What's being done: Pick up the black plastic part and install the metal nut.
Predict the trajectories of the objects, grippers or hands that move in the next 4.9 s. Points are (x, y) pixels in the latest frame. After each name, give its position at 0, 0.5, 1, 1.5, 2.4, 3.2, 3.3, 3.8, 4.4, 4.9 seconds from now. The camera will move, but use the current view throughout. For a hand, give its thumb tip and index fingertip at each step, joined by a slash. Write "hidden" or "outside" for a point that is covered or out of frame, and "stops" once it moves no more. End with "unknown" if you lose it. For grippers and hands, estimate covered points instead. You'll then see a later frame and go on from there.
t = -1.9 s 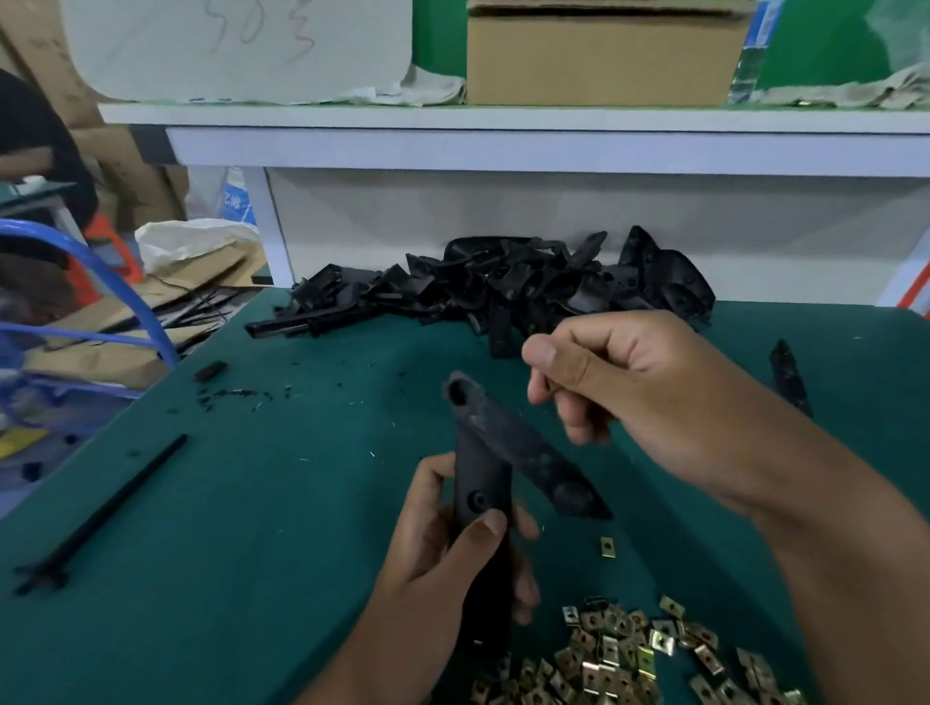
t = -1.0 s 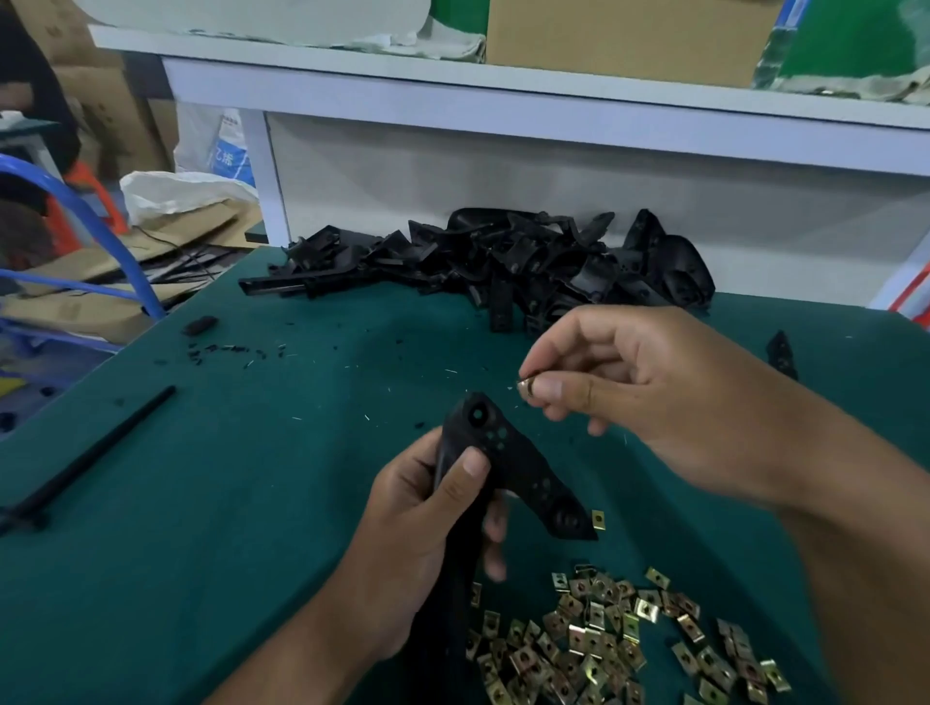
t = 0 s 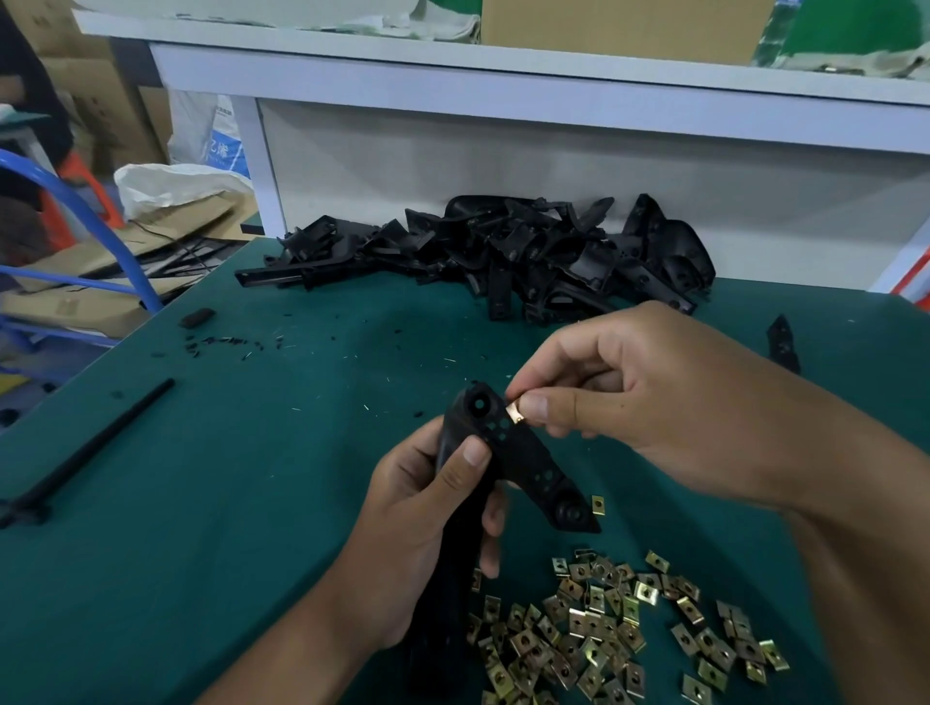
black plastic bracket: (462, 516) (459, 517) (439, 496) (443, 503) (447, 508) (446, 513) (444, 513) (442, 516) (430, 486) (580, 541)
brass clip nut: (516, 413) (493, 430) (453, 393) (458, 404) (455, 406) (449, 404) (443, 402) (444, 407) (412, 380) (542, 408)
brass clip nut: hidden hidden hidden hidden (524, 412) (504, 424) (497, 425) (492, 441) (474, 403) (629, 426)
left hand: (493, 441)/(515, 453) (489, 441)/(510, 442) (447, 415)/(467, 424) (466, 423)/(478, 440) (505, 470)/(483, 438) (505, 476)/(479, 436) (507, 469)/(469, 431) (505, 471)/(467, 435) (479, 419)/(448, 405) (535, 457)/(559, 429)
right hand: (513, 400)/(503, 407) (487, 410)/(492, 433) (552, 575)/(557, 540) (554, 449)/(537, 458) (526, 410)/(516, 407) (500, 426)/(502, 423) (491, 423)/(497, 423) (484, 441)/(489, 422) (506, 443)/(484, 402) (716, 478)/(685, 419)

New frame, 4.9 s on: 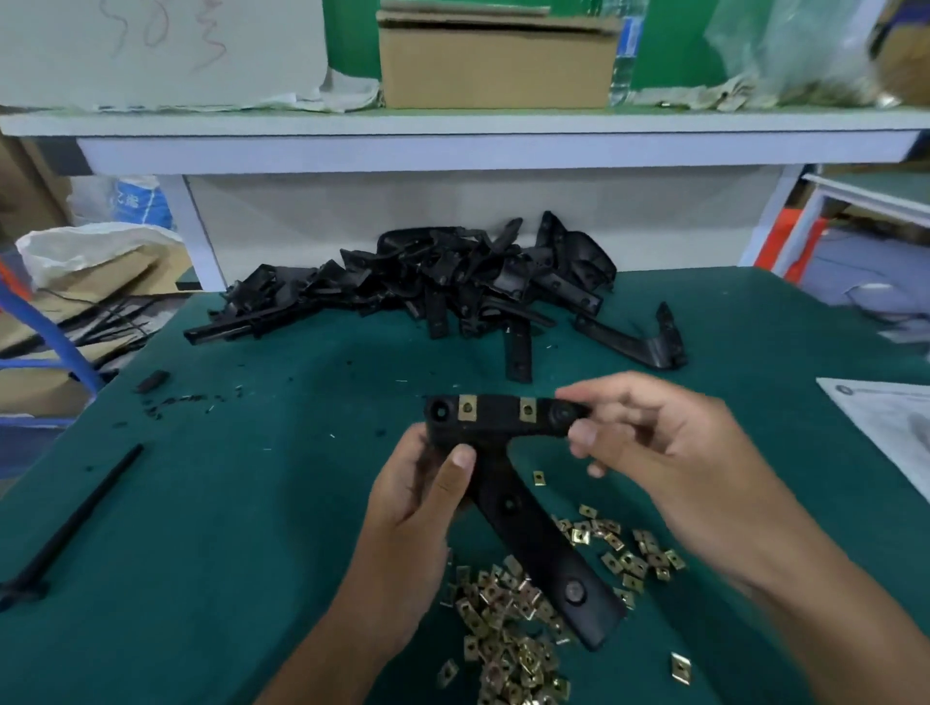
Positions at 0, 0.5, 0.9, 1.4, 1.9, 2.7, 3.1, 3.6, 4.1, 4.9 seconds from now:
black plastic bracket: (506, 494) outside outside hidden hidden hidden hidden hidden hidden hidden
black plastic bracket: (517, 343) (517, 343) (517, 343) (517, 343) (517, 343) (523, 341) (512, 382) (491, 422) (455, 428) (472, 519)
brass clip nut: (468, 408) outside outside hidden hidden hidden hidden hidden hidden hidden
brass clip nut: (527, 410) outside outside hidden hidden hidden hidden hidden hidden hidden
left hand: (470, 444)/(485, 422) outside outside outside (508, 501)/(504, 475) (530, 359)/(505, 365) (480, 409)/(489, 412) (448, 472)/(452, 469) (429, 463)/(435, 441) (434, 438)/(461, 439)
right hand: (579, 433)/(558, 399) outside outside outside (543, 549)/(532, 497) (542, 521)/(557, 527) (553, 404)/(529, 417) (521, 402)/(520, 421) (514, 413)/(510, 423) (482, 445)/(465, 424)

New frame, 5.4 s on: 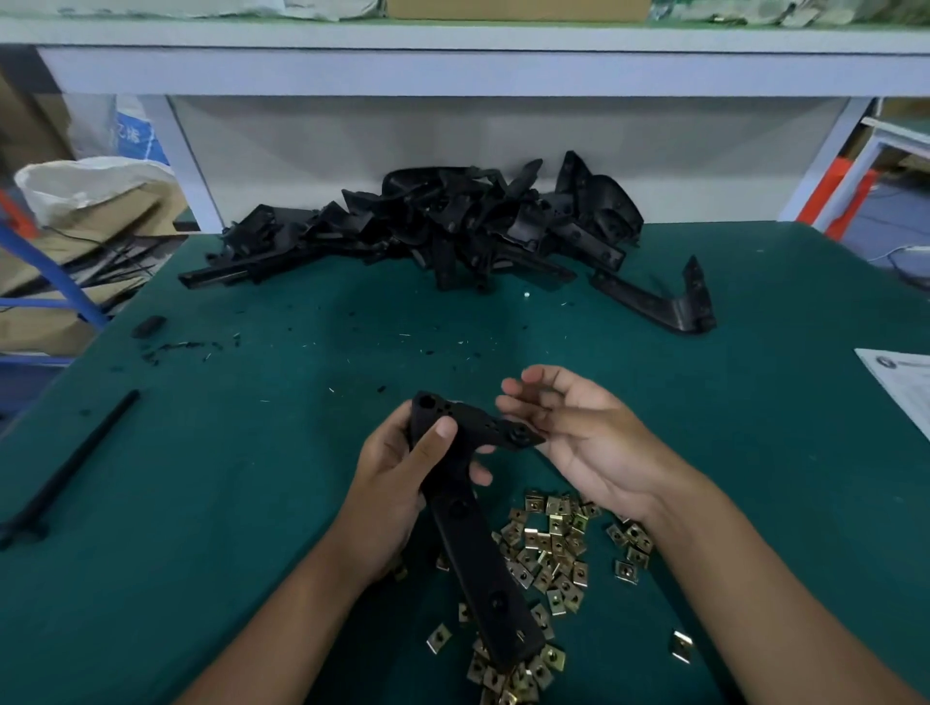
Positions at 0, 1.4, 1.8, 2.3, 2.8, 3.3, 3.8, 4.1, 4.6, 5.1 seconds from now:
black plastic bracket: (458, 509) (427, 507) (434, 504) (435, 492) (425, 491) (420, 492) (417, 501) (420, 505) (417, 519) (423, 500)
brass clip nut: hidden (467, 394) (471, 365) (451, 383) (455, 387) (461, 396) (468, 412) (470, 418) (484, 451) (476, 437)
left hand: (455, 417)/(466, 420) (451, 423)/(454, 430) (453, 431)/(472, 440) (444, 417)/(464, 409) (441, 416)/(457, 420) (444, 420)/(460, 416) (452, 429)/(470, 422) (458, 437)/(472, 428) (464, 467)/(470, 460) (456, 439)/(466, 430)
right hand: (529, 427)/(515, 384) (477, 399)/(465, 358) (471, 377)/(446, 370) (456, 380)/(451, 376) (458, 385)/(456, 387) (464, 392)/(460, 388) (472, 406)/(474, 411) (479, 414)/(475, 411) (481, 461)/(496, 455) (473, 415)/(474, 412)

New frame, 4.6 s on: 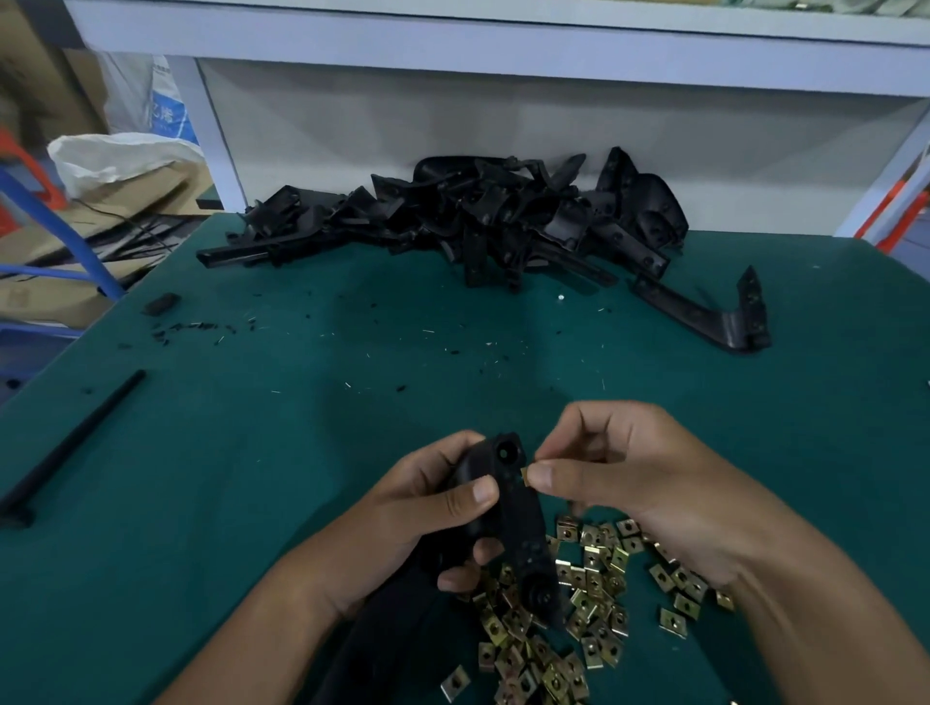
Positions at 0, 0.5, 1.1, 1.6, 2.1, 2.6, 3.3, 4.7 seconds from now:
black plastic bracket: (443, 549) (448, 524) (446, 523) (454, 509) (421, 529) (427, 526) (453, 541) (457, 529)
brass clip nut: (526, 474) (515, 456) (505, 437) (479, 421) (428, 418) (426, 415) (474, 435) (468, 420)
brass clip nut: hidden hidden hidden hidden hidden (560, 526) (542, 425) (517, 450)
left hand: (500, 490)/(504, 480) (489, 455)/(499, 444) (495, 450)/(498, 442) (484, 429)/(499, 425) (431, 425)/(449, 464) (428, 423)/(455, 447) (506, 502)/(497, 455) (511, 477)/(479, 443)
right hand: (523, 487)/(539, 480) (511, 429)/(512, 425) (518, 434)/(509, 438) (519, 430)/(490, 407) (540, 542)/(531, 524) (546, 509)/(538, 511) (551, 431)/(526, 415) (530, 424)/(535, 454)

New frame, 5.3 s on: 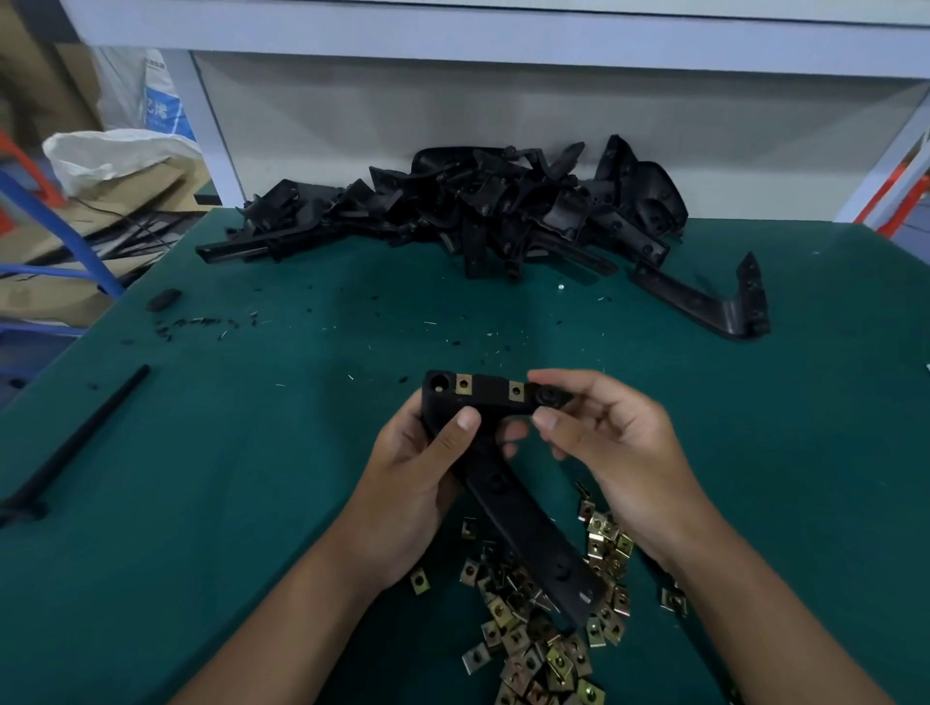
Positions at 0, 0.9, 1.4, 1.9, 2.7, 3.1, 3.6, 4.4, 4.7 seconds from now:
black plastic bracket: (494, 480) outside hidden hidden hidden hidden hidden hidden hidden
black plastic bracket: hidden hidden hidden hidden hidden (510, 262) (517, 336) (384, 353) (426, 369)
black plastic bracket: hidden hidden hidden hidden hidden (499, 337) (517, 416) (554, 388) (554, 388)
pile of black plastic parts: (471, 208) (471, 208) (471, 208) (471, 208) (469, 202) (466, 215) (471, 231) stops
brass clip nut: (464, 384) outside hidden hidden hidden hidden hidden hidden hidden
brass clip nut: (516, 391) outside hidden hidden hidden hidden hidden hidden hidden
left hand: (473, 410)/(496, 395) outside outside (450, 384)/(454, 385) (407, 382)/(416, 380) (410, 372)/(423, 387) (489, 440)/(481, 360) (469, 398)/(420, 330) (444, 390)/(439, 374)
right hand: (543, 419)/(529, 380) outside outside (619, 337)/(616, 324) (530, 256)/(523, 183) (540, 325)/(489, 290) (566, 382)/(498, 312) (489, 581)/(473, 535) (489, 508)/(480, 501)

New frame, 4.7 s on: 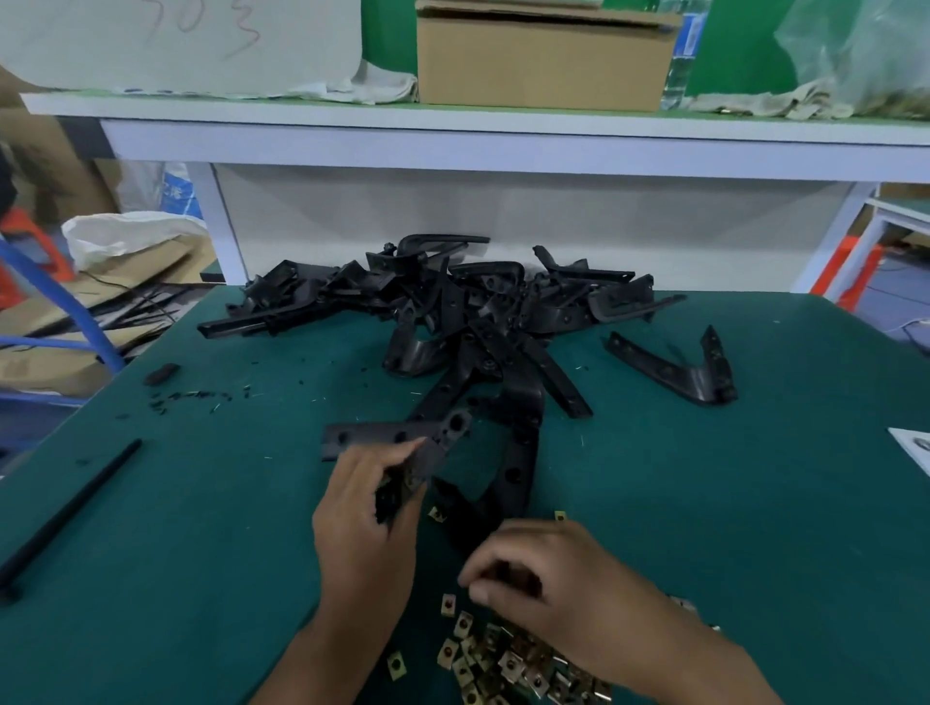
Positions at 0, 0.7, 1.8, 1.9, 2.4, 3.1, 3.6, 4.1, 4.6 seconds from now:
black plastic bracket: (407, 443) (469, 467) (474, 562) (472, 564) (443, 582) (464, 598) (449, 610) (439, 618) (441, 620)
brass clip nut: hidden hidden hidden hidden hidden (540, 476) (535, 470) (521, 496) (517, 493)
left hand: (425, 463)/(419, 448) (507, 541)/(510, 436) (494, 503)/(483, 510) (495, 502)/(493, 514) (463, 497)/(475, 538) (495, 485)/(516, 529) (496, 502)/(508, 523) (499, 510)/(509, 542) (498, 522)/(501, 540)
right hand: (466, 584)/(458, 577) (497, 498)/(488, 494) (513, 492)/(519, 524) (535, 462)/(521, 494) (539, 491)/(533, 467) (545, 495)/(534, 465) (545, 470)/(524, 478) (527, 487)/(505, 501) (518, 494)/(504, 495)

